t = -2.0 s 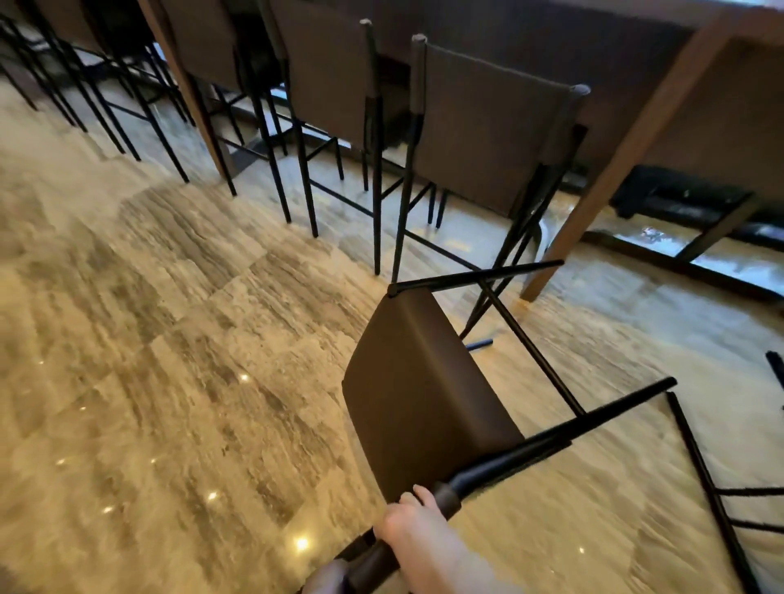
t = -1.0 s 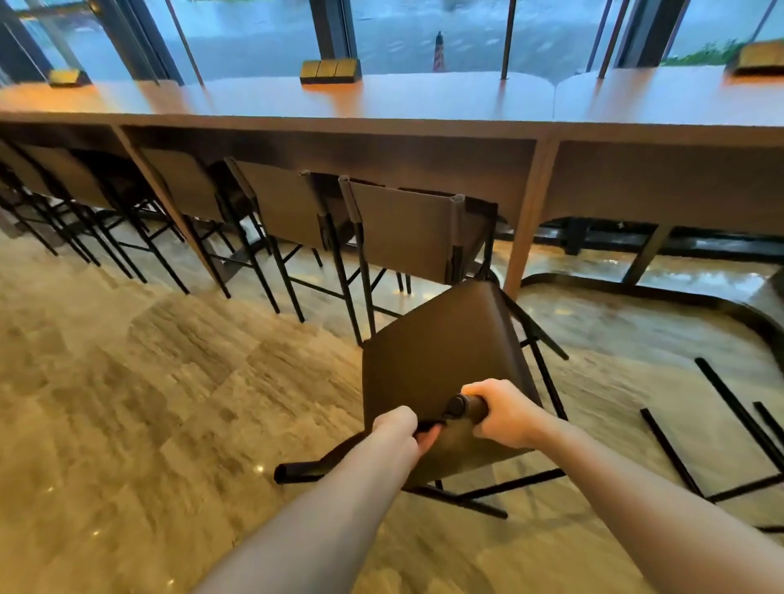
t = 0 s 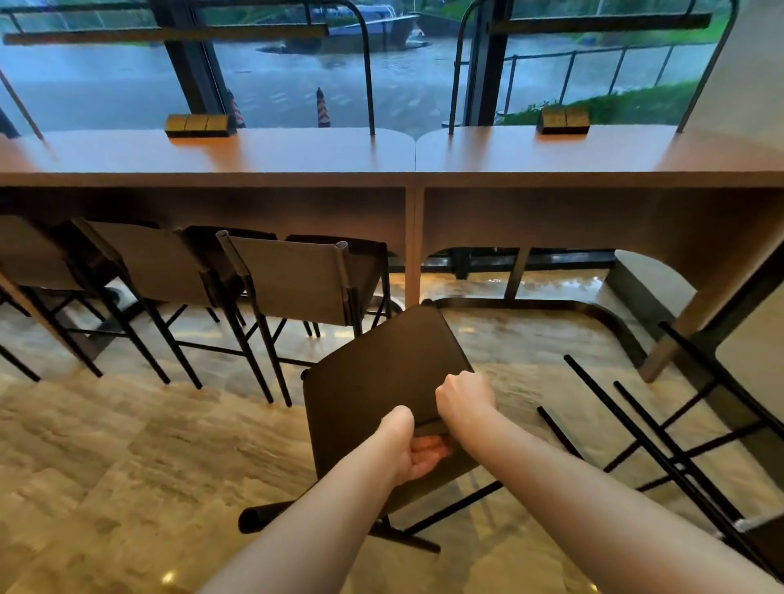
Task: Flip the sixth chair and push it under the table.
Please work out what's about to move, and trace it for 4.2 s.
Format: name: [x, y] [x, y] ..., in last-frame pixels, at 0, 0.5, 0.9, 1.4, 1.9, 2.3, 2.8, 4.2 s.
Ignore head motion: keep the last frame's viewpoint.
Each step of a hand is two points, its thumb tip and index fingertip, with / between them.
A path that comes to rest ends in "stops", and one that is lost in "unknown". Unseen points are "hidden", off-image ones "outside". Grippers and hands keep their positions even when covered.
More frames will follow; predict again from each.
brown bar chair with black legs: [386, 398] [418, 404] [439, 390] [464, 380] [471, 370] [484, 372] [513, 375] [521, 374]
left hand: [413, 413]/[436, 440] [375, 492]/[373, 465] [394, 475]/[412, 466] [471, 426]/[466, 434] [493, 417]/[496, 425] [506, 416]/[507, 422] [532, 407]/[527, 413] [484, 405]/[464, 402]
right hand: [456, 393]/[457, 400] [512, 384]/[507, 389] [557, 368]/[548, 369] [592, 381]/[602, 355] [599, 387]/[605, 355] [616, 398]/[621, 348] [635, 401]/[652, 346] [629, 355]/[640, 350]

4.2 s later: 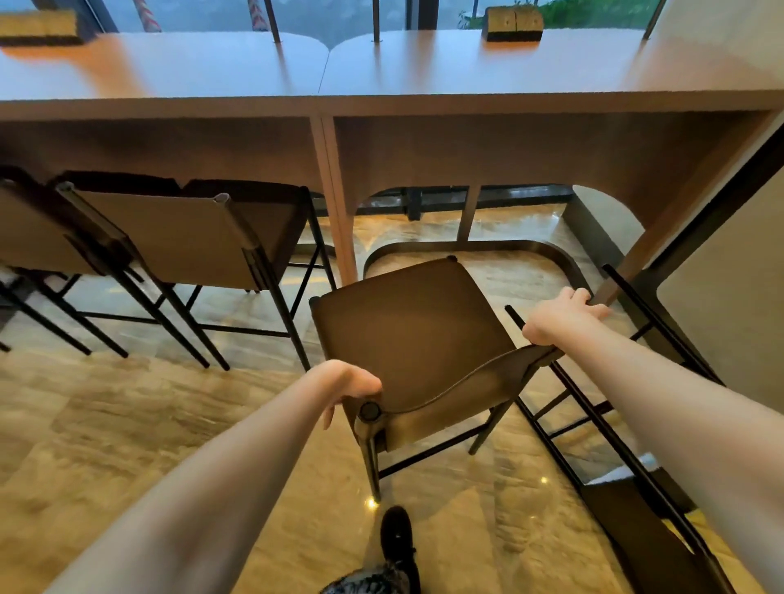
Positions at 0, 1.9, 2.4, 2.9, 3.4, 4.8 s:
brown bar chair with black legs: [423, 355] [405, 356] [430, 306] [430, 273] [426, 276] [426, 284]
right hand: [540, 331]/[555, 322] [528, 324]/[532, 329] [591, 303]/[590, 308] [508, 211]/[506, 223] [496, 207]/[498, 220] [495, 232]/[499, 239]

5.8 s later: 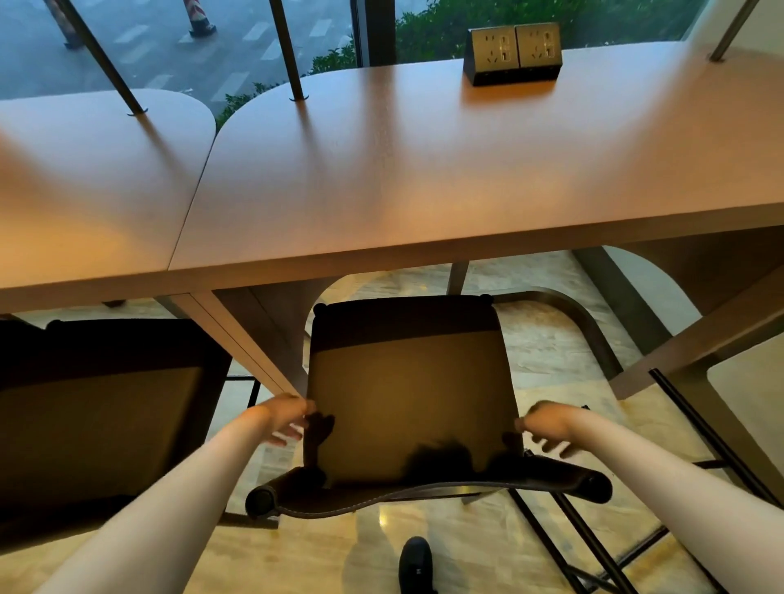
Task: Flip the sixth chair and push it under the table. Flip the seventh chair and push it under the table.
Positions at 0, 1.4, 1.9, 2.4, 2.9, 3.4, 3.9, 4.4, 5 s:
brown bar chair with black legs: [649, 521] [649, 521] [649, 521] [649, 521] [649, 521] [649, 521] [649, 521] [649, 521] outside

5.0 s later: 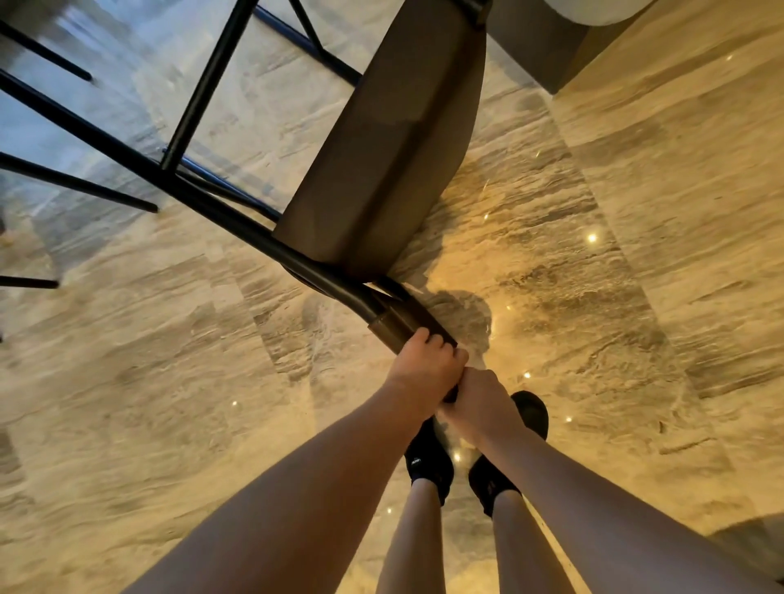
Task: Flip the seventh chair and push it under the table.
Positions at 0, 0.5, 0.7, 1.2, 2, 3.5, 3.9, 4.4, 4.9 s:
brown bar chair with black legs: [374, 153] [369, 130] [356, 105] [309, 60] outside outside outside outside outside
left hand: [435, 378]/[451, 350] [441, 339]/[453, 331] [429, 320]/[447, 307] [350, 224]/[390, 213] unknown
right hand: [437, 395]/[448, 394] [439, 370]/[458, 380] [436, 354]/[447, 361] [370, 295]/[375, 282] unknown

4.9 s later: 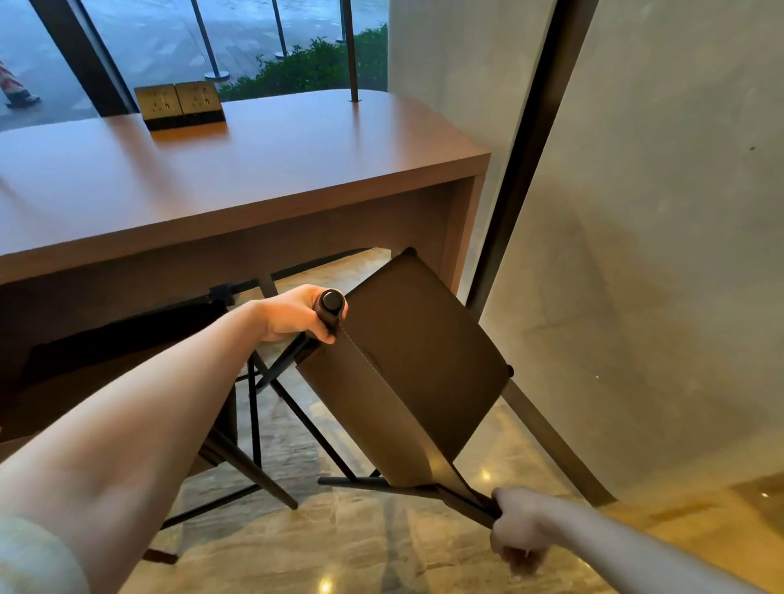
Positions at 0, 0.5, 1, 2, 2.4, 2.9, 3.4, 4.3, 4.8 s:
brown bar chair with black legs: [410, 367] [408, 347] [411, 331] [391, 344] [367, 360] [338, 370] [322, 370] [316, 369] [333, 337]
left hand: [330, 344]/[340, 324] [321, 312]/[340, 290] [323, 311]/[335, 290] [282, 356]/[292, 332] [248, 392]/[258, 369] [223, 414]/[228, 384] [185, 404]/[187, 380] [200, 419]/[196, 398] [219, 383]/[212, 361]
right hand: [494, 543]/[489, 520] [503, 482]/[485, 454] [530, 440]/[512, 429] [511, 420]/[501, 412] [484, 438]/[476, 428] [453, 441]/[447, 430] [431, 430]/[423, 421] [414, 417]/[395, 398] [443, 361]/[417, 356]

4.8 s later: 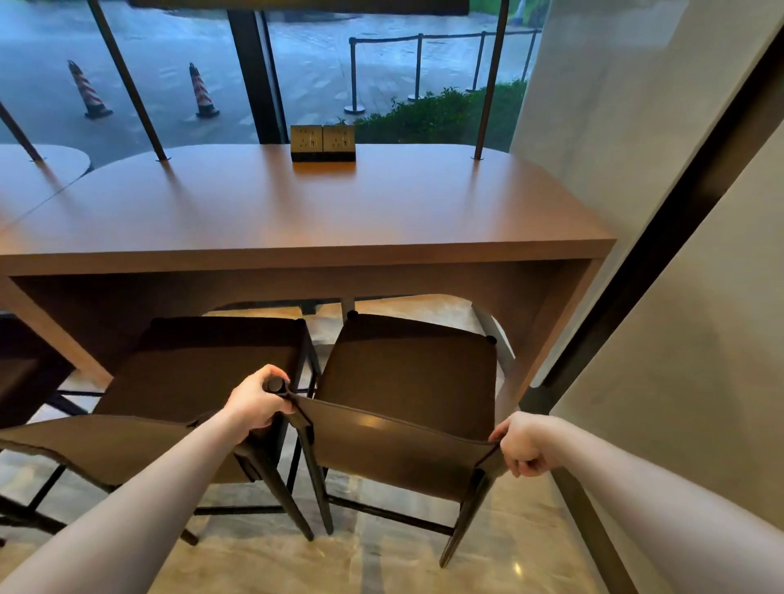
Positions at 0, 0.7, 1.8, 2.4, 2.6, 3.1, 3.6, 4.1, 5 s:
brown bar chair with black legs: [404, 398] [432, 360] [469, 378] [461, 363] [454, 361] [450, 358] [453, 338] stops
left hand: [289, 412]/[289, 388] [338, 427]/[350, 401] [387, 427]/[391, 411] [391, 398]/[367, 417] [396, 413]/[373, 431] [394, 420]/[383, 439] [392, 381]/[380, 390] [386, 369]/[378, 378] [390, 354]/[367, 366]
right hand: [517, 464]/[486, 445] [559, 371]/[525, 366] [599, 411]/[564, 399] [548, 401]/[566, 410] [543, 407]/[553, 417] [534, 400]/[540, 406] [531, 354]/[534, 363] [523, 344]/[527, 352] [529, 355]/[533, 365]

